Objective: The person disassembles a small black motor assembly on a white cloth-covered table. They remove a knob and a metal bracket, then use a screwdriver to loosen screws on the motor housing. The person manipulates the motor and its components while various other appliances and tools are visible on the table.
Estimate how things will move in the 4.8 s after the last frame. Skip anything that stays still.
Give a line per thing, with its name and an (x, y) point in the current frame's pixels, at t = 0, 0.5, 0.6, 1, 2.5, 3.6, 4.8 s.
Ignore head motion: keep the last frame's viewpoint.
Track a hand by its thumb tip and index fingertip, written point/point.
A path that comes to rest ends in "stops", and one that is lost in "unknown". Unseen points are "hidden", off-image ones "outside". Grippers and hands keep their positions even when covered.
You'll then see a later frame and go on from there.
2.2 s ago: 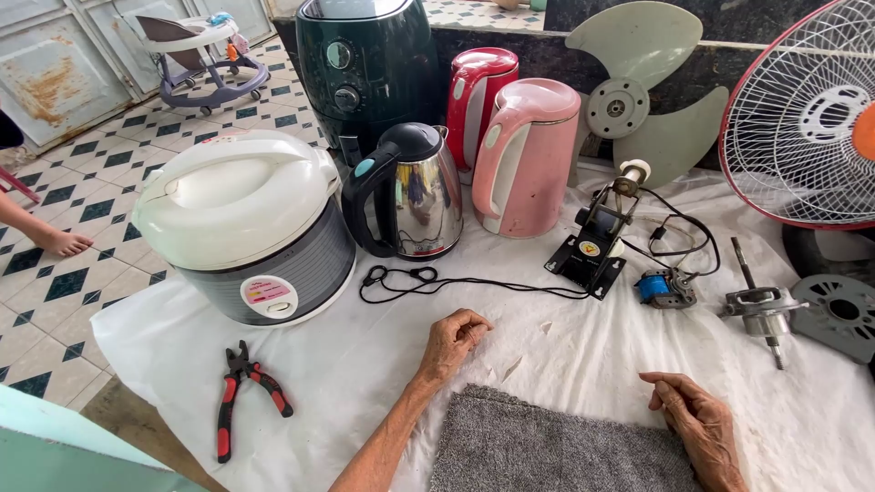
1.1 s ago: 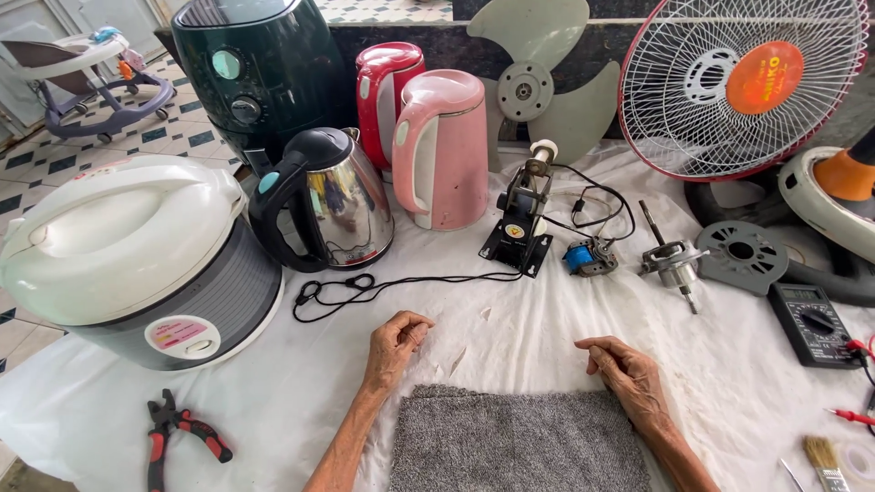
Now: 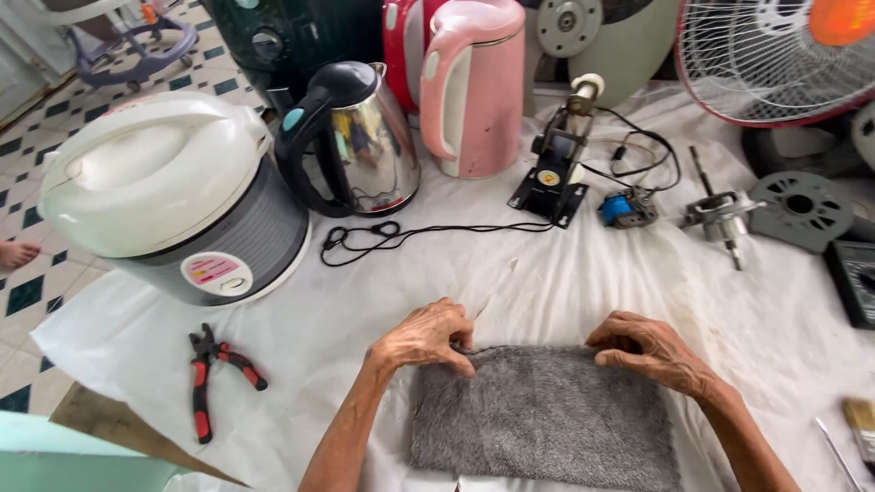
black fan motor assembly with cords: (556, 161) (556, 161) (556, 161) (566, 138) (546, 316) stops
grey towel: (541, 414) (602, 384) stops
small motor with blue coil: (626, 209) (626, 209) (626, 209) (626, 209) (626, 209) (628, 216) (663, 255)
left hand: (472, 374)/(458, 354) (511, 308)/(511, 267) (538, 261)/(529, 216) (602, 159)/(536, 126) (554, 337)/(538, 271) (483, 263)/(485, 252) (487, 263)/(489, 253)
right hand: (593, 357)/(588, 349) (605, 307)/(606, 273) (595, 285)/(600, 265) (620, 269)/(608, 267) (733, 255)/(678, 244) (646, 218)/(662, 198) (635, 271)/(653, 219)

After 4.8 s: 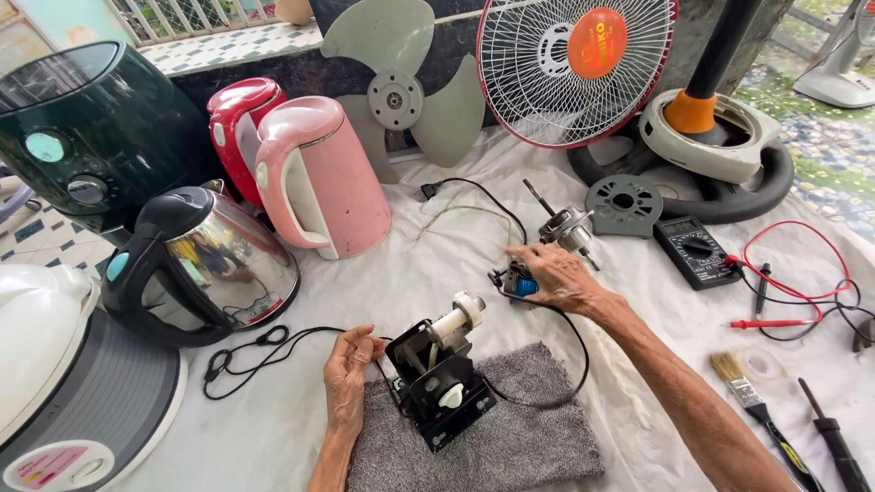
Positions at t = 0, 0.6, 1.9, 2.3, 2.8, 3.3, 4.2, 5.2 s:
small motor with blue coil: (521, 282) (526, 282) (514, 290) (514, 290) (514, 290) (515, 271) (479, 236) (479, 236)
left hand: (370, 341)/(372, 329) (368, 342)/(372, 330) (368, 342)/(372, 330) (369, 342)/(351, 316) (397, 359)/(402, 350) (396, 357)/(400, 347) (395, 352)/(394, 328) (389, 350)/(390, 332)
right hand: (509, 300)/(509, 249) (506, 237)/(504, 233) (516, 226)/(513, 213) (451, 284)/(432, 271) (522, 264)/(492, 258) (520, 248)/(529, 252) (496, 283)/(479, 282) (487, 295)/(469, 287)

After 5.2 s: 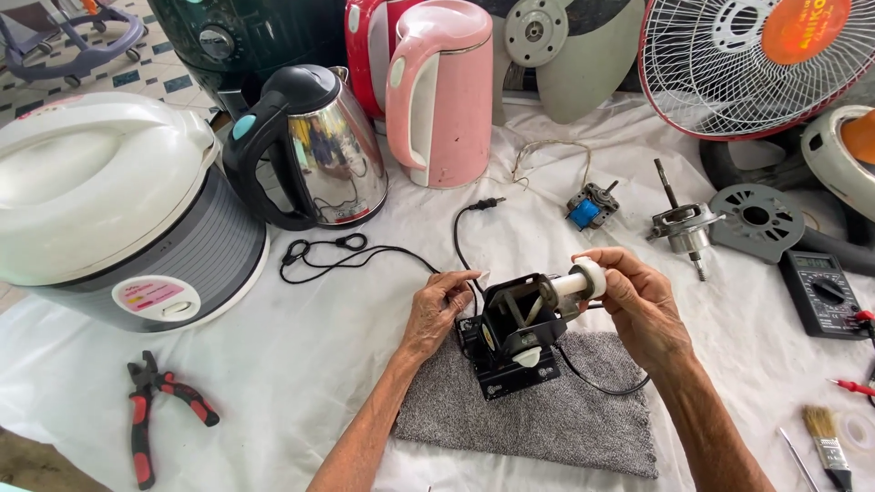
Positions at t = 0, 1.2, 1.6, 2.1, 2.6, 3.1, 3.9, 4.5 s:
black fan motor assembly with cords: (520, 328) (544, 326) (561, 330) (574, 335) (549, 352) (541, 357) (544, 349) (542, 357)
left hand: (472, 292)/(478, 276) (444, 271)/(457, 258) (477, 295)/(489, 304) (468, 288)/(456, 328) (464, 280)/(470, 304) stops
right hand: (610, 270)/(585, 256) (514, 373)/(567, 298) (532, 361)/(591, 294) (551, 374)/(604, 296) (530, 405)/(565, 300) (605, 361)/(615, 343) (552, 396)/(575, 304) (591, 365)/(593, 351)

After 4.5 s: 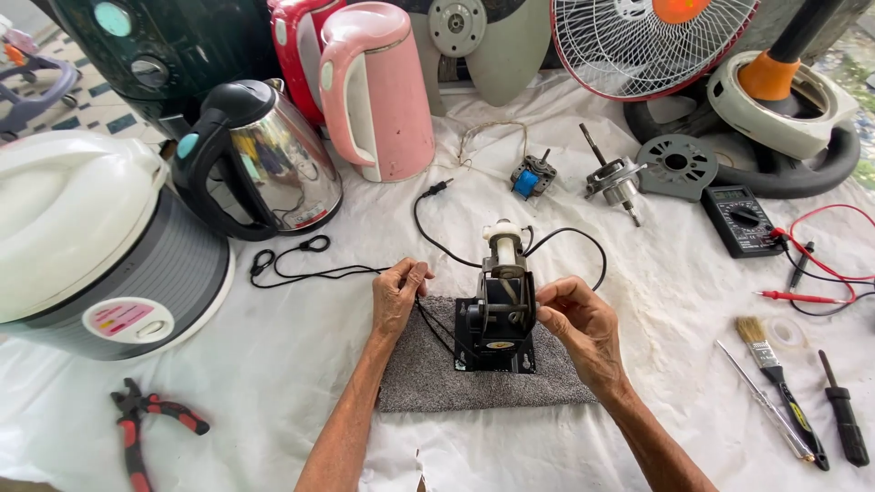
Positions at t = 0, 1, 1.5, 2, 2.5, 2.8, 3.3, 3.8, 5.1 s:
left hand: (425, 261)/(434, 277) (482, 310)/(479, 306) stops

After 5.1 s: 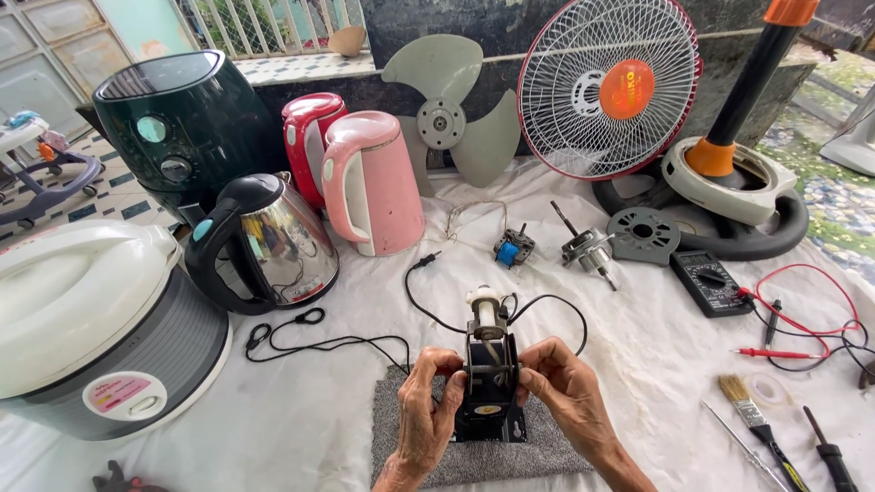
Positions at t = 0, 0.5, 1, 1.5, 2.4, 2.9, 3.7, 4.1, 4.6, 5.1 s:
long metal bolt: hidden hidden hidden hidden (449, 372) (437, 367) (449, 367) (422, 334) (455, 363) (443, 368)
left hand: (461, 372)/(461, 369) (462, 373)/(460, 370) (461, 376)/(461, 369) (464, 377)/(464, 362) (441, 376)/(446, 370) (426, 366)/(434, 361) (451, 369)/(455, 357) (399, 337)/(406, 336) (446, 357)/(448, 358) (439, 359)/(435, 361)
right hand: (521, 375)/(521, 367) (520, 380)/(523, 363) (594, 372)/(587, 372) (525, 383)/(531, 379) (589, 370)/(595, 374) (584, 369)/(592, 371) (480, 422)/(505, 338) (500, 405)/(515, 328) (554, 351)/(551, 334) (536, 361)/(526, 356)

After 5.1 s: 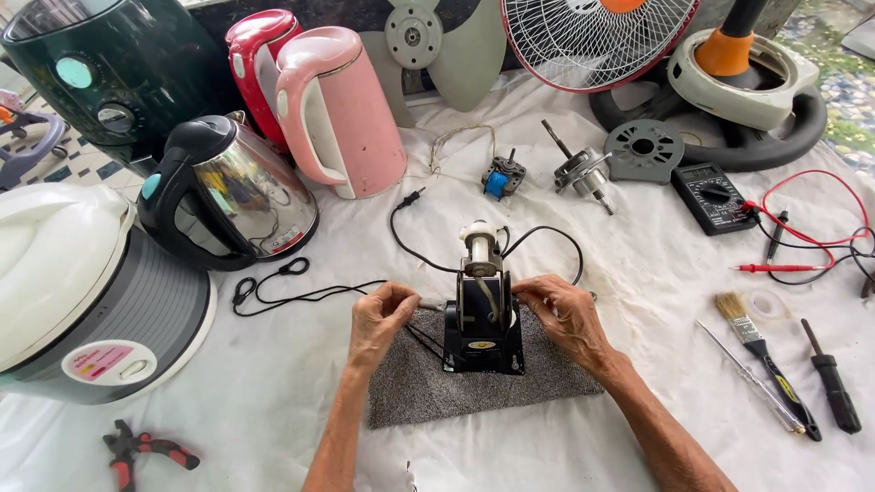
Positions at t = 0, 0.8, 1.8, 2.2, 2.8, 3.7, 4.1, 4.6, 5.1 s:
long metal bolt: (428, 306) (610, 331) stops
black-handled screwdriver: (827, 374) (827, 374) (827, 374) (857, 353) outside stops
paintbrush and thin tester screwdriver: (762, 361) (762, 361) (762, 361) (762, 361) (762, 361) (781, 345) (781, 355) (861, 350) outside
clear tape roll: (766, 306) (766, 306) (766, 306) (766, 306) (766, 306) (766, 306) (766, 306) (766, 306) (779, 325)
left hand: (422, 299)/(418, 301) (608, 352)/(609, 334) (390, 286)/(391, 279) stops
right hand: (520, 294)/(509, 289) (619, 247)/(613, 239) (694, 274)/(692, 269) (837, 362)/(854, 358) (777, 320)/(786, 322) (749, 383)/(747, 371) (786, 392)/(788, 373) (786, 336)/(792, 303) (757, 334)/(768, 300)

